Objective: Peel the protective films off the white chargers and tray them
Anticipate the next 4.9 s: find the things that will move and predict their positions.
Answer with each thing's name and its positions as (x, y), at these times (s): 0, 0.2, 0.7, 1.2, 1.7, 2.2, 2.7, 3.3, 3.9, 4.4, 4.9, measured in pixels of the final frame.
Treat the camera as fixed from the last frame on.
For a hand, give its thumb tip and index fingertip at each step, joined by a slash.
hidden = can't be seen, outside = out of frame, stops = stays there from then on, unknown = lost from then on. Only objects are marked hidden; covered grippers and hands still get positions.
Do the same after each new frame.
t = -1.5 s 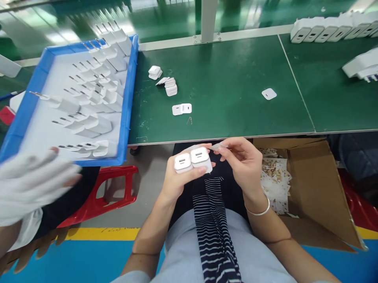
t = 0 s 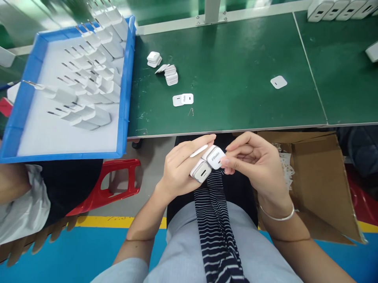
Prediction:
pair of white chargers: (207, 164) (208, 165) (211, 161) (208, 157) (201, 155) (202, 170) (204, 164) (199, 159) (203, 162) stops
white charger faceplate: (216, 157) (217, 158) (216, 157) (213, 152) (208, 154) (212, 170) (212, 161) (207, 151) (211, 153) stops
white charger faceplate: hidden hidden hidden hidden hidden (201, 151) (203, 148) (212, 162) (203, 168) stops
left hand: (212, 164)/(215, 149) (211, 163)/(217, 150) (210, 161)/(219, 150) (211, 160)/(216, 145) (218, 169)/(216, 150) (215, 184)/(217, 164) (211, 169)/(216, 153) (205, 162)/(208, 147) (210, 164)/(213, 149) (211, 165)/(214, 153) (209, 164)/(213, 153)
right hand: (218, 165)/(231, 153) (218, 165)/(237, 150) (217, 159)/(234, 150) (212, 156)/(230, 145) (210, 158)/(219, 144) (204, 145)/(208, 150) (207, 147)/(214, 150) (216, 160)/(219, 155) (208, 169)/(211, 165) (205, 173)/(222, 163) (203, 170)/(220, 161)

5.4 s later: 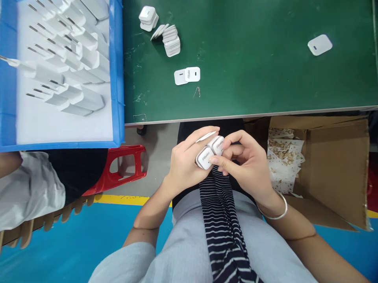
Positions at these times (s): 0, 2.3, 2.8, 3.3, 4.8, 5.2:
pair of white chargers: (210, 153) (55, 132) (33, 129) stops
white charger: hidden hidden hidden hidden (216, 127) (223, 150)
white charger: hidden hidden hidden hidden (242, 112) (232, 139)
left hand: (219, 155)/(224, 138) (80, 112)/(56, 121) (157, 138)/(172, 124) (242, 173)/(246, 170) (258, 130)/(252, 103) (221, 145)/(242, 133)
right hand: (208, 160)/(225, 151) (210, 148)/(210, 150) (240, 107)/(238, 109) outside (241, 149)/(267, 116) (234, 132)/(244, 140)

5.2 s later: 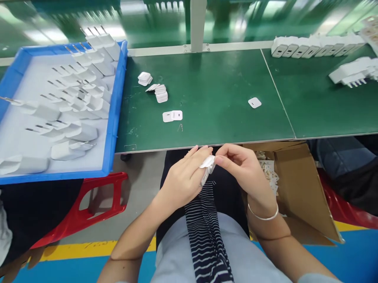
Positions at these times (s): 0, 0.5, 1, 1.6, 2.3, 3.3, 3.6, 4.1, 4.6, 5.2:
white charger: (204, 175) (200, 169) (191, 170) (197, 172) (196, 173) (196, 178) (191, 175) (180, 149) (181, 152) (183, 179)
white charger: (210, 165) (207, 161) (201, 159) (204, 156) (203, 157) (205, 164) (206, 164) (194, 141) (196, 146) (201, 174)
white charger faceplate: hidden hidden (221, 166) (213, 158) (210, 159) (217, 160) (213, 149) hidden hidden (211, 159)
white charger faceplate: (207, 162) (204, 166) (191, 161) (189, 159) (187, 161) (192, 164) hidden hidden hidden (184, 160)
left hand: (202, 170)/(216, 161) (198, 168)/(210, 156) (195, 166)/(205, 154) (205, 163)/(205, 149) (204, 163)/(204, 150) (202, 169)/(207, 157) (209, 168)/(209, 154) (203, 155)/(197, 137) (203, 161)/(199, 144) (207, 188)/(207, 167)
right hand: (209, 160)/(218, 166) (220, 158)/(217, 172) (225, 164)/(233, 180) (218, 162)/(219, 177) (216, 164)/(216, 178) (220, 157)/(222, 172) (215, 154)/(219, 156) (199, 163)/(197, 164) (191, 163)/(187, 164) (210, 162)/(211, 163)

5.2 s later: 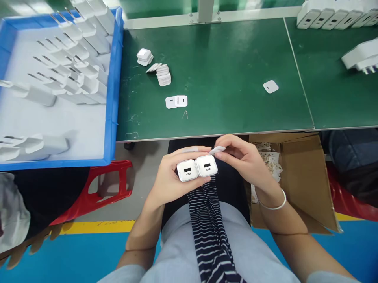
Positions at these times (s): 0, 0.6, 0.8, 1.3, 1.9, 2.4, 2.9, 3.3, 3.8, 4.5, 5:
white charger: (187, 170) (191, 169) (193, 171) (193, 171) (194, 172) (195, 171) (193, 172) (196, 178) (193, 176) (190, 175) (192, 166)
white charger: (206, 165) (205, 161) (208, 164) (208, 165) (209, 165) (209, 164) (208, 166) (213, 174) (203, 161) (207, 170) (206, 154)
white charger faceplate: (217, 149) (216, 164) (213, 165) (211, 166) (211, 166) (211, 165) (210, 166) (215, 174) (212, 172) (208, 170) (208, 153)
white charger faceplate: (188, 149) hidden hidden hidden hidden hidden hidden hidden (198, 156) (210, 152) (207, 169)
left hand: (212, 179)/(214, 158) (211, 171)/(213, 152) (209, 171)/(215, 154) (206, 171)/(214, 155) (207, 172)/(215, 156) (207, 171)/(215, 155) (212, 175)/(216, 158) (219, 184)/(221, 164) (200, 164)/(210, 158) (207, 177)/(212, 161) (207, 162)/(209, 147)
right hand: (216, 153)/(217, 153) (220, 165)/(217, 155) (217, 167)/(213, 158) (215, 168)/(211, 158) (213, 168)/(211, 158) (211, 169)/(209, 156) (210, 171)/(209, 159) (213, 170)/(216, 166) (202, 153)/(210, 158) (214, 155)/(213, 152) (214, 169)/(217, 176)

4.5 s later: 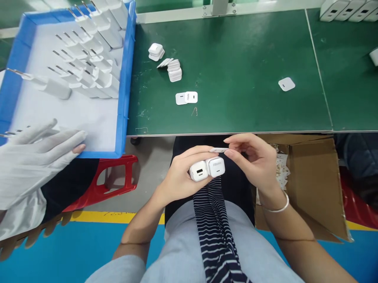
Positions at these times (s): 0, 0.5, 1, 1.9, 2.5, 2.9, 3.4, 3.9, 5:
white charger: (198, 171) (201, 162) (205, 164) (205, 162) (202, 161) (195, 162) (193, 162) (166, 163) (166, 167)
white charger: (216, 167) (215, 151) (218, 150) (216, 149) (214, 149) (214, 154) (218, 155) (225, 143) (225, 147)
white charger faceplate: (217, 167) (218, 150) (221, 151) hidden hidden (216, 155) (221, 156) (228, 139) (229, 145)
white charger faceplate: (219, 149) (217, 165) (207, 165) (206, 163) (202, 162) (195, 162) (193, 162) (166, 163) (166, 167)
left hand: (215, 174)/(222, 158) (216, 159)/(219, 143) (216, 158)/(221, 142) (211, 155)/(221, 143) (211, 154)/(220, 142) (216, 161)/(219, 142) (220, 168)/(217, 137) (174, 155)/(181, 159) (166, 152)/(178, 162)
right hand: (224, 152)/(223, 149) (223, 166)/(227, 173) (212, 168)/(216, 174) (206, 164)/(215, 169) (203, 161)/(217, 172) (222, 173)/(229, 180) (214, 167)/(220, 146) (226, 144)/(214, 135) (231, 134)/(214, 146)

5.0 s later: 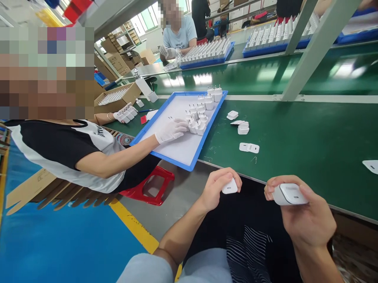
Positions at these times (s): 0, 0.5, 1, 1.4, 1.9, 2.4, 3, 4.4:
white charger: (229, 186) (226, 172) (240, 167) (245, 153) (294, 161) (286, 167) (257, 166) (188, 145)
white charger: (289, 194) (305, 188) (300, 182) (307, 162) (324, 172) (314, 177) (280, 172) (190, 146)
white charger faceplate: (294, 193) (310, 188) (305, 182) (309, 161) (322, 172) (312, 177) (280, 172) hidden
white charger faceplate: (229, 186) (226, 172) (240, 167) (242, 152) (289, 161) (282, 167) (256, 166) hidden
left hand: (235, 174)/(238, 187) (230, 161)/(238, 161) (242, 152)/(246, 155) (247, 141)/(247, 142) (297, 179)/(302, 154) (288, 186)/(295, 151) (257, 184)/(259, 149) (189, 164)/(190, 144)
right hand: (298, 185)/(276, 188) (310, 181)/(288, 183) (306, 169)/(287, 173) (311, 148)/(288, 153) (297, 178)/(309, 159) (286, 185)/(299, 161) (263, 182)/(265, 160) (241, 171)/(229, 155)

